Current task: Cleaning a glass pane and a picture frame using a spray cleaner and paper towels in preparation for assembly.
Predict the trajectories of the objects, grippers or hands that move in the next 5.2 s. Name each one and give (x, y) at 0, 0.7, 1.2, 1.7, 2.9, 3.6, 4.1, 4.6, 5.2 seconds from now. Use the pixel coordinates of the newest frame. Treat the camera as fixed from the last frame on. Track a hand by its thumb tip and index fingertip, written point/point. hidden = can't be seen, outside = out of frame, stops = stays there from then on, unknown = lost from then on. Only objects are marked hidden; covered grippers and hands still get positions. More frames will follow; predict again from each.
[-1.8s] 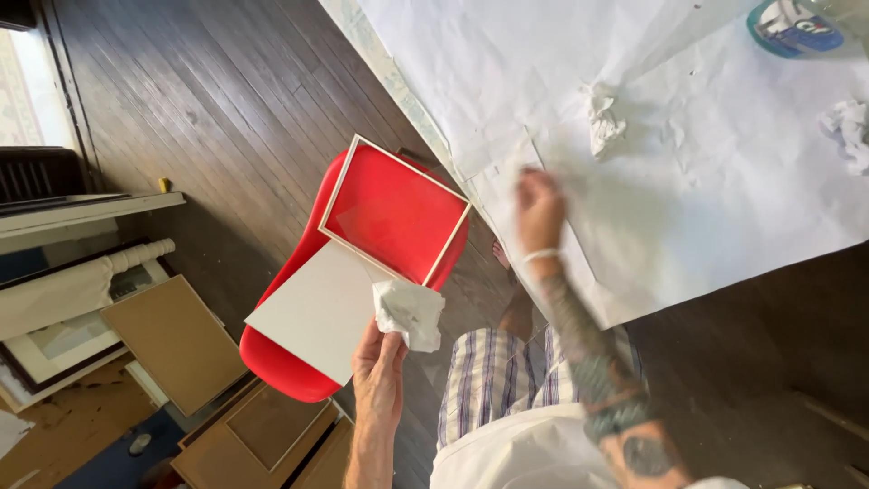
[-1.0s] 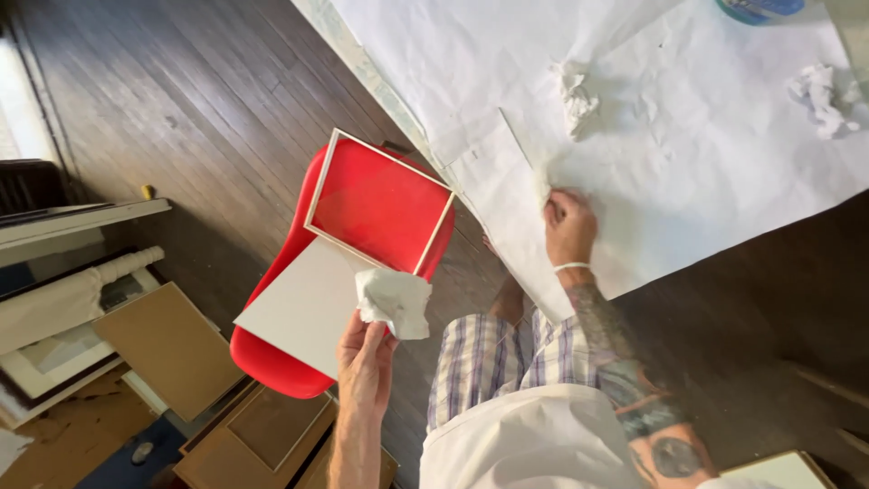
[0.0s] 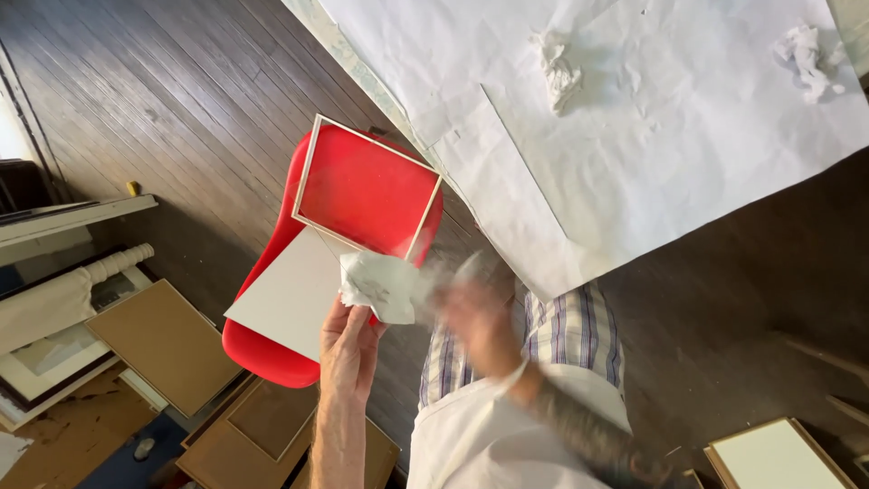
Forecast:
clear glass pane: (429, 215) (430, 219) (431, 226) (429, 236) (451, 237) (543, 204) (581, 196) (565, 214) (544, 234)
folded white paper towel: (380, 285) (378, 288) (380, 291) (378, 291) (383, 306) (520, 240) (543, 214) (519, 230) (462, 251)
crumpled yellowish paper towel: (448, 276) (551, 236) (503, 244) (571, 296) (660, 47) (668, 45) stops
left hand: (362, 302)/(367, 278) (362, 302)/(362, 278) (364, 303)/(364, 279) (354, 309)/(358, 289) (388, 301)/(381, 298) (516, 281)/(530, 262) (548, 245)/(538, 244) (509, 266)/(517, 256) (509, 320)/(475, 295)
right hand: (460, 302)/(449, 287) (544, 244)/(543, 242) (506, 259)/(498, 247) (581, 315)/(581, 304) (548, 107)/(552, 52) (618, 55)/(612, 47) outside outside outside

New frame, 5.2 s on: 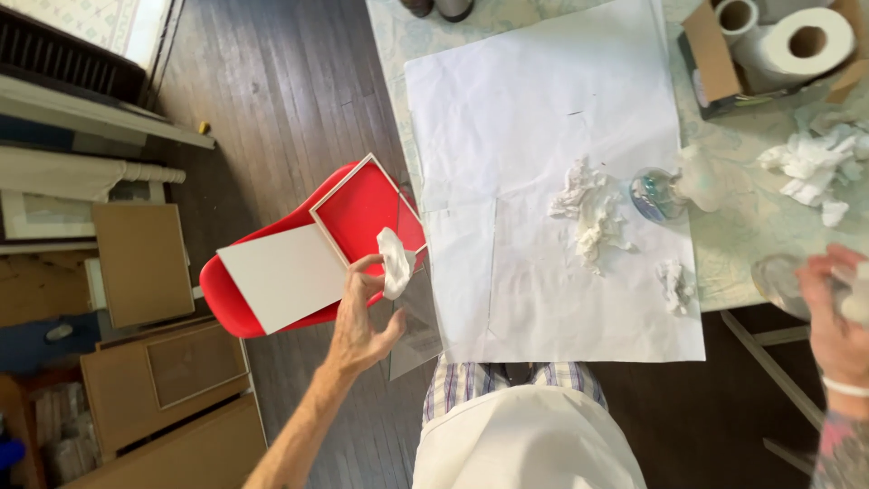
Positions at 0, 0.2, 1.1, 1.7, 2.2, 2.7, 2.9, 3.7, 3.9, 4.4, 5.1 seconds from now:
clear glass pane: (443, 278) (427, 275) (423, 269) (422, 267) (429, 271) (431, 264) (434, 259) (403, 249) (406, 249) (411, 244) (408, 242)
folded white paper towel: (395, 264) (371, 268) (369, 282) (367, 279) (369, 264) (373, 259) (375, 256) (352, 252) stops
crumpled yellowish paper towel: (597, 234) (597, 234) (597, 234) (597, 234) (597, 234) (597, 234) (597, 234) (538, 247) (553, 226) (524, 209) (500, 192)
clear spray bottle: (812, 285) (729, 323) (606, 361) (652, 358) (775, 295) (789, 232) (794, 244) (794, 244) (794, 244) hidden hidden
left hand: (399, 315)/(388, 290) (367, 269)/(362, 256) (337, 274)/(371, 265) (339, 263)/(359, 254) (344, 247)/(367, 246) (347, 242)/(372, 242) (344, 241)/(377, 243) (322, 240)/(347, 252) stops
right hand: (804, 268)/(822, 260) (678, 323)/(693, 305) (550, 364)/(553, 359) (611, 349)/(617, 358) (794, 272)/(787, 264) (792, 248)/(846, 232) (661, 264)/(672, 256) (544, 266)/(543, 259) (540, 241)/(546, 237) (529, 224)/(533, 218) (501, 206)/(501, 194)

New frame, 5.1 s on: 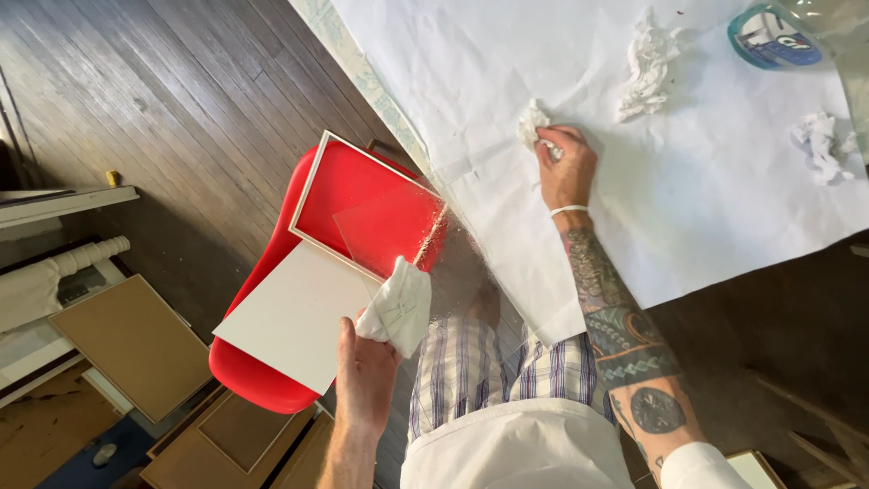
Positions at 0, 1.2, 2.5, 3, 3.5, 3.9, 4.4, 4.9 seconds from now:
folded white paper towel: (398, 307) (382, 318) (399, 307) (401, 310) (396, 306) (398, 308) (398, 306) (392, 305)
crumpled yellowish paper towel: (535, 126) (366, 241) (450, 259) (557, 274) (585, 311) (568, 262) (587, 261) (420, 362)
left hand: (345, 321)/(387, 300) (325, 331)/(385, 295) (313, 325)/(395, 298) (311, 322)/(397, 290) stops
right hand: (543, 144)/(537, 128) (384, 272)/(374, 261) (455, 295)/(450, 285) (534, 269)/(533, 260) (576, 320)/(568, 313) (562, 259)/(567, 259) (571, 256)/(578, 249) (434, 374)/(431, 362)

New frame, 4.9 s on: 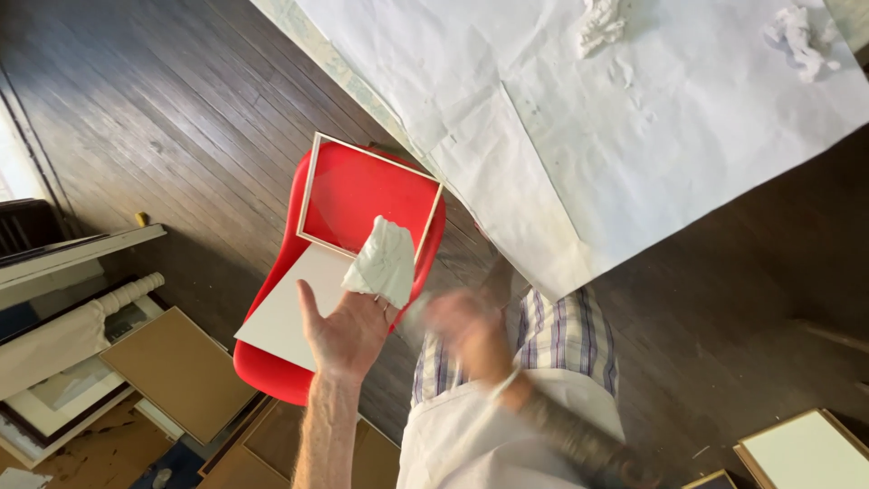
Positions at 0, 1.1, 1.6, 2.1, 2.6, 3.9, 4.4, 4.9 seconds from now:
folded white paper towel: (382, 262) (383, 265) (383, 264) (380, 264) (385, 266) (382, 264) (398, 244) (384, 261)
crumpled yellowish paper towel: (415, 312) (560, 265) (576, 217) (547, 212) (399, 273) (481, 115) (237, 237) (595, 94)
left hand: (300, 282)/(383, 251) (296, 279)/(384, 248) (292, 282)/(380, 250) (288, 276)/(380, 245) (299, 285)/(373, 266) (300, 290)/(377, 250) (311, 285)/(352, 252) (301, 288)/(374, 253)
right hand: (432, 324)/(428, 313) (544, 261)/(544, 254) (564, 220)/(565, 210) (530, 213)/(531, 202) (408, 263)/(421, 251) (475, 123)/(474, 110) (279, 226)/(260, 217) (592, 34)/outside

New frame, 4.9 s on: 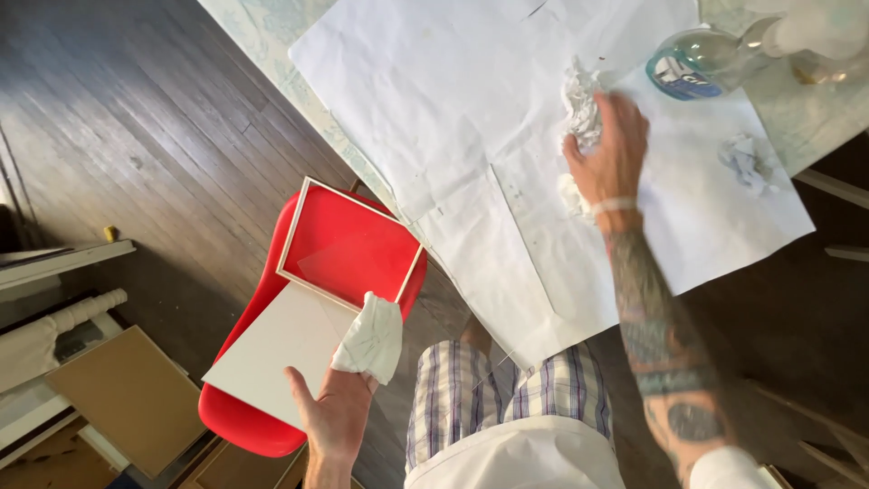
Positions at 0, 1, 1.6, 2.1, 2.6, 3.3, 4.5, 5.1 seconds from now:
folded white paper towel: (369, 338) (373, 341) (369, 337) (364, 338) (378, 312) (350, 334) (371, 340) (371, 346)
crumpled white paper towel: (582, 106) (502, 163) (503, 175) (327, 260) (297, 301) (357, 325) (530, 270) (528, 257)
left hand: (287, 367)/(361, 327) (300, 371)/(366, 328) (296, 368)/(362, 322) (291, 370)/(356, 326) (284, 369)/(355, 330) (274, 373)/(354, 330) (267, 364)/(357, 323) (272, 365)/(359, 324)
right hand: (574, 141)/(588, 104) (488, 180)/(486, 170) (477, 188)/(476, 183) (356, 300)/(337, 277) (340, 325)/(302, 307) (373, 331)/(361, 320) (512, 277)/(517, 269) (515, 277)/(517, 269)

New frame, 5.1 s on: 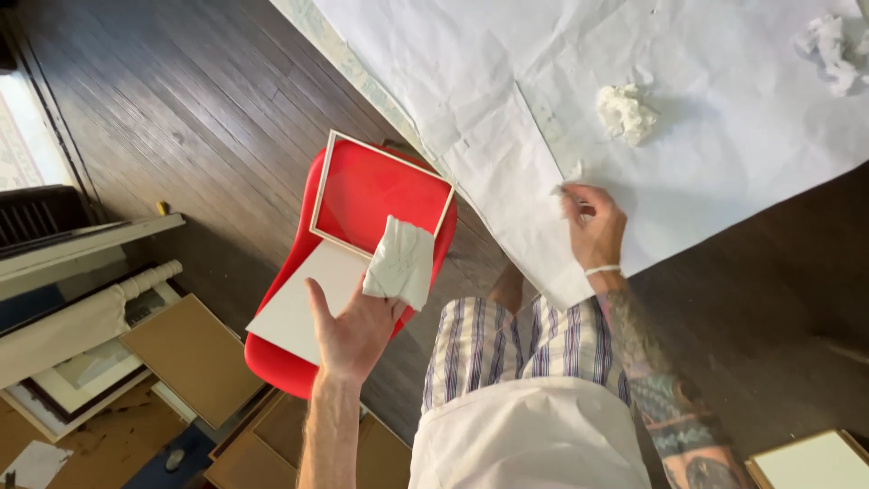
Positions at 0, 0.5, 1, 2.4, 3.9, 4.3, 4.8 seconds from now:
clear glass pane: (463, 220) (464, 216) (465, 214) (468, 214) (477, 234) (481, 230) (491, 242)
folded white paper towel: (401, 262) (401, 258) (402, 256) (404, 255) (404, 265) (404, 272) (418, 269)
crumpled white paper towel: (568, 190) (567, 227) (484, 266) (578, 205) (720, 71) (690, 58) (690, 58)
left hand: (301, 277)/(387, 242) (305, 274)/(386, 243) (310, 273)/(387, 243) (317, 269)/(390, 237) (382, 281)/(382, 269) (374, 279)/(383, 270) (396, 282)/(397, 265)
right hand: (553, 195)/(556, 187) (552, 224)/(539, 220) (500, 287)/(497, 284) (578, 216)/(576, 206) (756, 60)/(749, 39) outside outside

